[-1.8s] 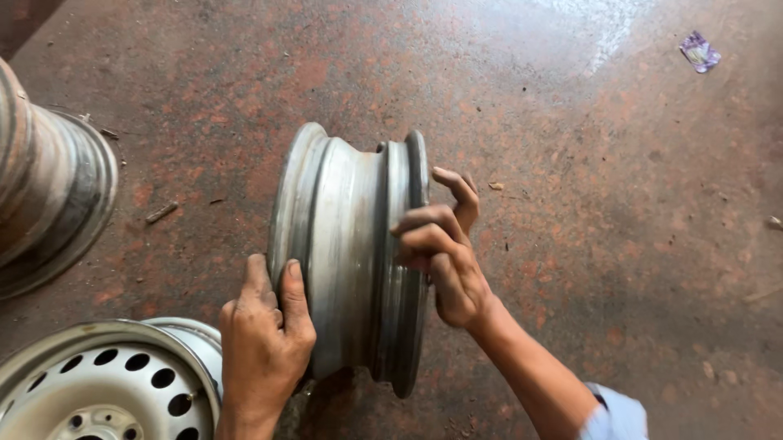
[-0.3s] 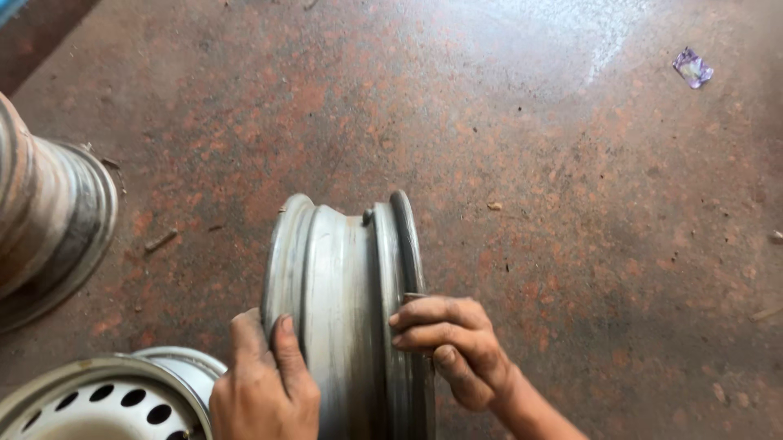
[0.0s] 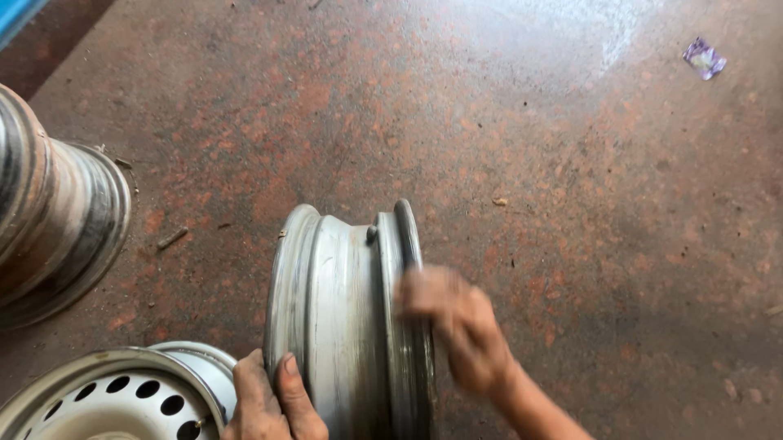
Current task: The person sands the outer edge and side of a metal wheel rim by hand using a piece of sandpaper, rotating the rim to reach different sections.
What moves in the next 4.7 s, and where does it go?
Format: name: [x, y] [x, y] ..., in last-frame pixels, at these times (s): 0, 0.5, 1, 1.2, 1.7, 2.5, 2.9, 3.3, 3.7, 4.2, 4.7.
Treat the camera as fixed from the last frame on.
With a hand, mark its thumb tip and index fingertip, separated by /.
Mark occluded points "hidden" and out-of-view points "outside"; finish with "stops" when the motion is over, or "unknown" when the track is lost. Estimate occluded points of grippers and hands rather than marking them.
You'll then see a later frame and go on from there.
silver metal wheel rim: [347, 332] [335, 334] [333, 372] [318, 367] [339, 306] [351, 329] [356, 338] [347, 340] [342, 375] [312, 268] [327, 259]
small piece of dark red sandpaper: [411, 337] [409, 379] [407, 421] [408, 410] [412, 380] [418, 331] [417, 358] [415, 385] [414, 411] hidden hidden
left hand: [277, 355]/[267, 351] [278, 375]/[254, 364] [287, 294]/[283, 280] [263, 303]/[253, 284] [275, 267]/[255, 232] [283, 343]/[264, 301] [292, 389]/[272, 355] [301, 399]/[274, 370] [299, 290]/[300, 297] [251, 258]/[241, 254] [268, 265]/[264, 267]
right hand: [444, 311]/[401, 307] [426, 235]/[388, 224] outside/[386, 432] [402, 426]/[371, 407] [402, 298]/[405, 277] [452, 343]/[412, 353] [460, 350]/[419, 358] [449, 283]/[412, 290] outside [377, 410]/[353, 384] [395, 270]/[382, 251]

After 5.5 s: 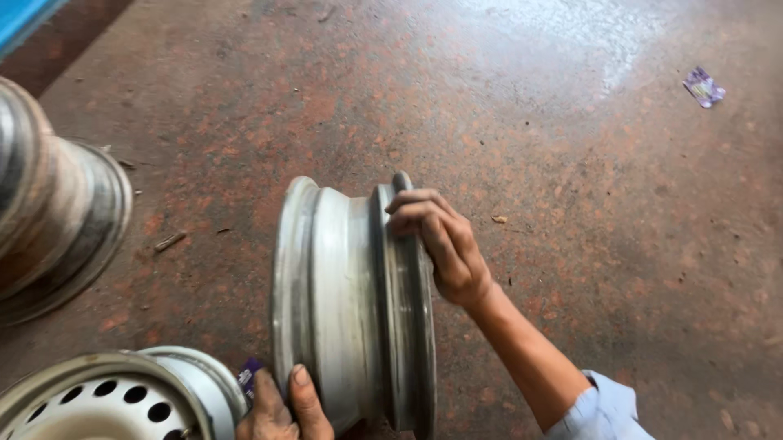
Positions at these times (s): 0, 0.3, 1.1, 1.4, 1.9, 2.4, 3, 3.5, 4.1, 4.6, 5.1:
silver metal wheel rim: [351, 306] [360, 336] [363, 349] [359, 372] [331, 321] [338, 288] [347, 315] [353, 320] [365, 360] [358, 386] [350, 338]
small piece of dark red sandpaper: hidden hidden hidden outside [416, 410] hidden hidden [416, 315] hidden hidden hidden
left hand: [291, 374]/[272, 374] [298, 323]/[275, 313] [290, 392]/[282, 395] [303, 347]/[298, 336] [273, 319]/[263, 312] [277, 306]/[276, 319] [290, 355]/[271, 348] [293, 327]/[273, 332] [299, 381]/[260, 368] [316, 307]/[292, 300] [300, 273]/[292, 270]
right hand: [436, 237]/[404, 246] [441, 296]/[408, 299] [440, 243]/[411, 247] outside [383, 428]/[390, 436] [429, 352]/[395, 348] [430, 300]/[390, 295] [444, 340]/[407, 347] [432, 289]/[408, 285] [445, 409]/[413, 395] [469, 316]/[428, 287]

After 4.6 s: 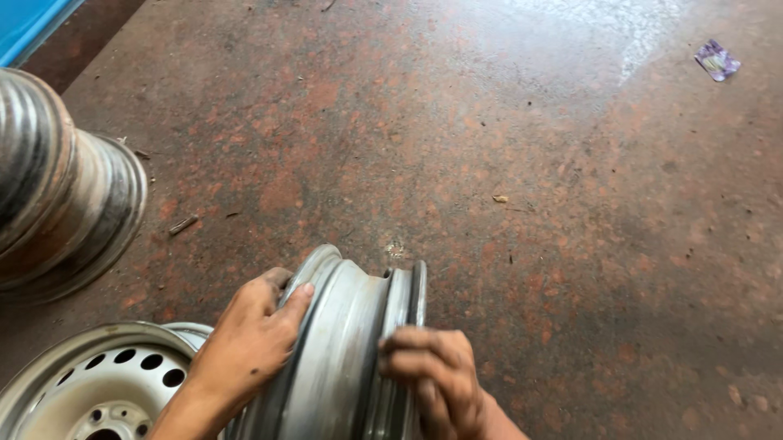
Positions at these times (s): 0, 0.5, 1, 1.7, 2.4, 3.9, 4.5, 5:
silver metal wheel rim: [345, 357] [337, 312] [336, 303] [362, 329] [384, 276] [415, 324] [389, 185] [392, 187]
small piece of dark red sandpaper: hidden hidden [405, 261] hidden hidden [474, 422] hidden hidden
left hand: [306, 283]/[286, 279] [288, 250]/[282, 248] [292, 249]/[282, 249] [291, 378]/[284, 377] [335, 293]/[326, 297] [374, 236]/[369, 240] [341, 188]/[331, 195] [344, 199]/[342, 217]
right hand: [424, 377]/[396, 365] [447, 289]/[410, 263] [434, 305]/[402, 291] [449, 213]/[424, 229] [435, 250]/[445, 267] [450, 421]/[462, 424] [430, 235]/[433, 220] [434, 126]/[427, 139]

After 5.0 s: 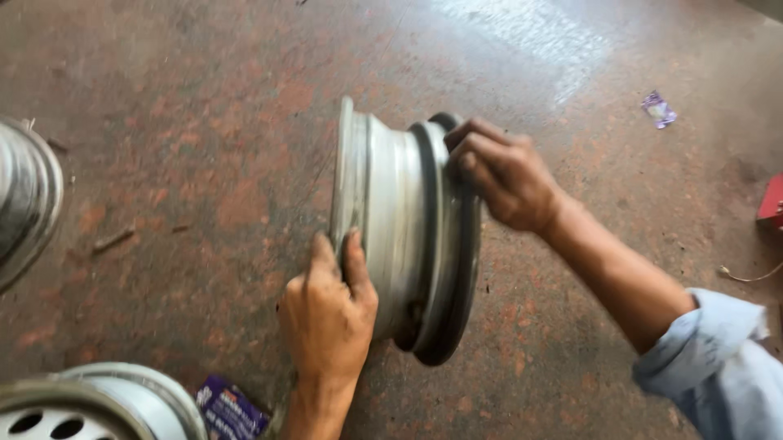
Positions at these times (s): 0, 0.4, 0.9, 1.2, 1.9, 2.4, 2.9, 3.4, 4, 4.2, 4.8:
silver metal wheel rim: [404, 230] [384, 247] [384, 257] [389, 272] [391, 305] [390, 318] [383, 337] [388, 353] [398, 378] [389, 377] [360, 330]
left hand: [351, 241]/[339, 259] [329, 280]/[325, 299] [331, 295]/[326, 314] [329, 337]/[316, 334] [343, 248]/[319, 269] [326, 285]/[309, 312] [310, 360]/[294, 370] [319, 382]/[292, 375] [347, 324]/[302, 309] [357, 261]/[335, 280] [301, 297]/[283, 320]
right hand: [455, 169]/[442, 181] [454, 217]/[441, 230] [472, 309]/[445, 311] [463, 206]/[440, 225] [474, 230]/[453, 254] [468, 247]/[450, 267] [454, 308]/[428, 316] [494, 410]/[474, 406] outside outside [440, 211]/[421, 228]

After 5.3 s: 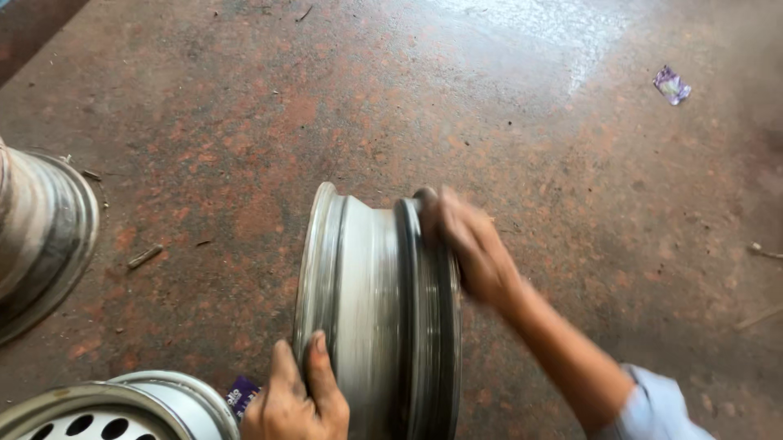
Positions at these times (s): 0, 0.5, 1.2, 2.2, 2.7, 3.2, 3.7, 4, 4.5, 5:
silver metal wheel rim: [379, 315] [393, 312] [384, 365] [388, 304] [402, 293] [409, 277] [412, 254] [405, 261] [411, 258] [408, 245]
small piece of dark red sandpaper: hidden hidden hidden hidden hidden [554, 251] [519, 308] [516, 289] [512, 279] [499, 293]
left hand: [318, 338]/[307, 361] [338, 344]/[332, 365] [326, 399]/[289, 390] [330, 251]/[334, 268] [347, 271]/[331, 252] [394, 338]/[352, 279] [368, 230]/[303, 196] [362, 235]/[302, 204] [361, 226]/[309, 193] [336, 203]/[294, 158]
right hand: [447, 218]/[434, 249] [461, 379]/[478, 383] [494, 301]/[464, 305] [460, 298]/[449, 304] [481, 343]/[468, 347] [558, 251]/[556, 223] [509, 301]/[545, 261] [494, 265]/[520, 253] [494, 269]/[511, 259] [479, 281]/[491, 270]

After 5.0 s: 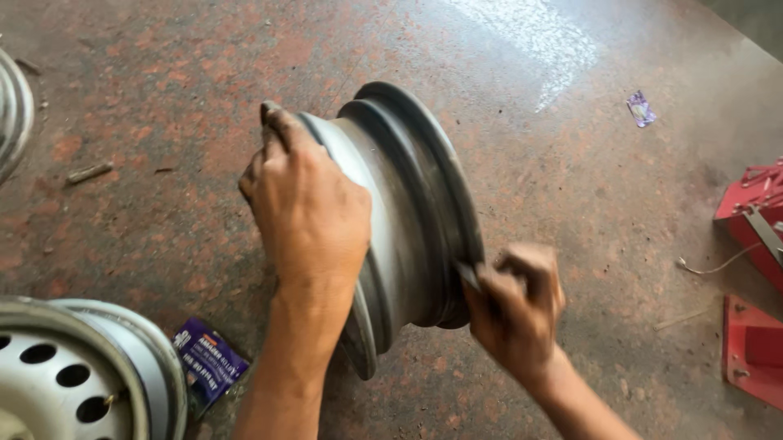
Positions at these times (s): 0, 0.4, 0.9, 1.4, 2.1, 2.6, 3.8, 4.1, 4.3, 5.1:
silver metal wheel rim: [385, 222] [370, 230] [367, 230] [383, 237] [389, 250] [385, 243] [390, 225] [393, 236] [403, 250] [384, 236]
small piece of dark red sandpaper: [472, 281] [459, 266] [457, 262] [489, 264] [457, 181] [427, 159] [477, 235] [480, 236] [499, 224] [433, 311]
left hand: [311, 168]/[271, 108] [306, 159]/[276, 109] [312, 184]/[261, 140] [336, 211]/[288, 157] [348, 246]/[312, 187] [339, 231]/[299, 175] [338, 181]/[303, 112] [359, 227]/[318, 171] [388, 300]/[350, 244] [329, 199]/[327, 142]
right hand: [452, 268]/[467, 258] [442, 258]/[455, 251] [440, 249]/[452, 247] [455, 246]/[468, 239] [438, 153]/[451, 149] [421, 145]/[433, 138] [474, 234]/[490, 228] [469, 223]/[478, 204] [477, 217]/[493, 189] [425, 303]/[440, 293]

